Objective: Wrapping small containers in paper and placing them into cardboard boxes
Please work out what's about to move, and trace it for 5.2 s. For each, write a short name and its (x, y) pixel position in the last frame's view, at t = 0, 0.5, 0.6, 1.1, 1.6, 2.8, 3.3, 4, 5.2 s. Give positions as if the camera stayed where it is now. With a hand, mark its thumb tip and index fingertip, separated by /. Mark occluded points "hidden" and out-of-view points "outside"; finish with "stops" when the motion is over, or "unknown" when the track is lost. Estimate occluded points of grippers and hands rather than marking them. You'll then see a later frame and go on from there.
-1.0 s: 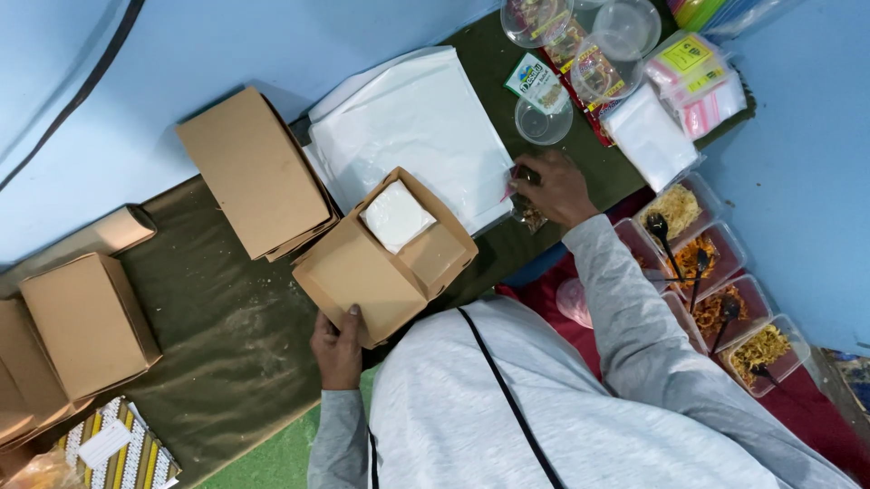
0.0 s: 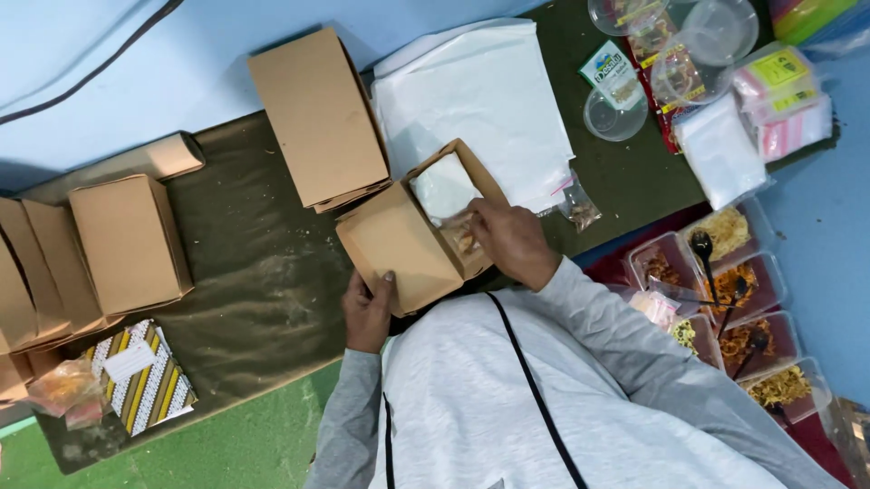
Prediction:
brown cardboard lunch box: (421, 228) (423, 227) (422, 226) (419, 229) (429, 230) (426, 229) (436, 236) (476, 220) (466, 226)
small zip bag of dark food: (579, 206) (579, 206) (579, 206) (579, 206) (574, 207) (488, 212) (488, 230) hidden hidden
left hand: (391, 273)/(378, 255) (390, 273)/(379, 254) (389, 273)/(377, 253) (390, 277)/(376, 257) (388, 274)/(374, 253) (397, 281)/(374, 256) (425, 304)/(387, 265) (485, 283)/(468, 250) (477, 291)/(447, 244)
right hand: (476, 221)/(469, 208) (463, 231)/(451, 206) (465, 231)/(455, 208) (484, 217)/(475, 196) (566, 196)/(577, 172) (506, 202)/(505, 179) (509, 233)/(510, 214) (520, 212)/(523, 196) (472, 158)/(472, 152)

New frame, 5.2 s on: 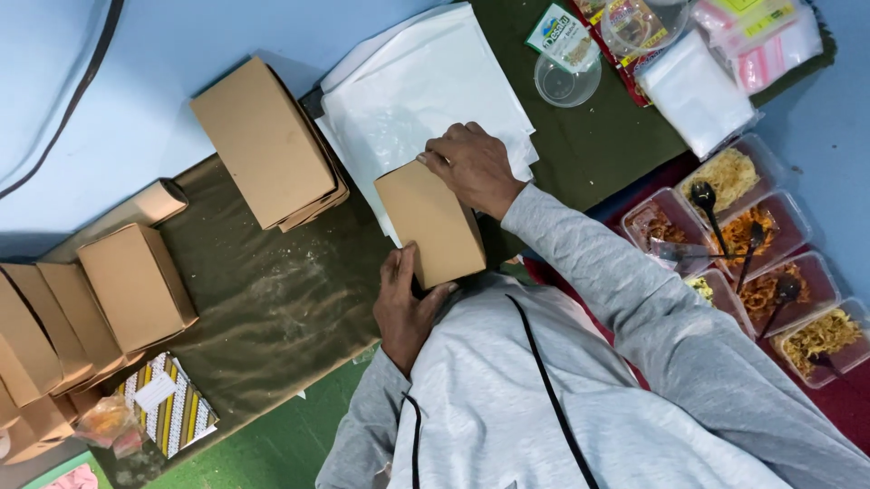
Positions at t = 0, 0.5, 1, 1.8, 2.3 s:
left hand: (454, 285)/(413, 244) (455, 282)/(411, 239) (443, 269)/(395, 231) (418, 250)/(392, 228) (416, 256)/(386, 218)
right hand: (425, 155)/(427, 149) (447, 205)/(450, 176) (459, 217)/(463, 199) (452, 218)/(452, 204) (469, 227)/(469, 189)

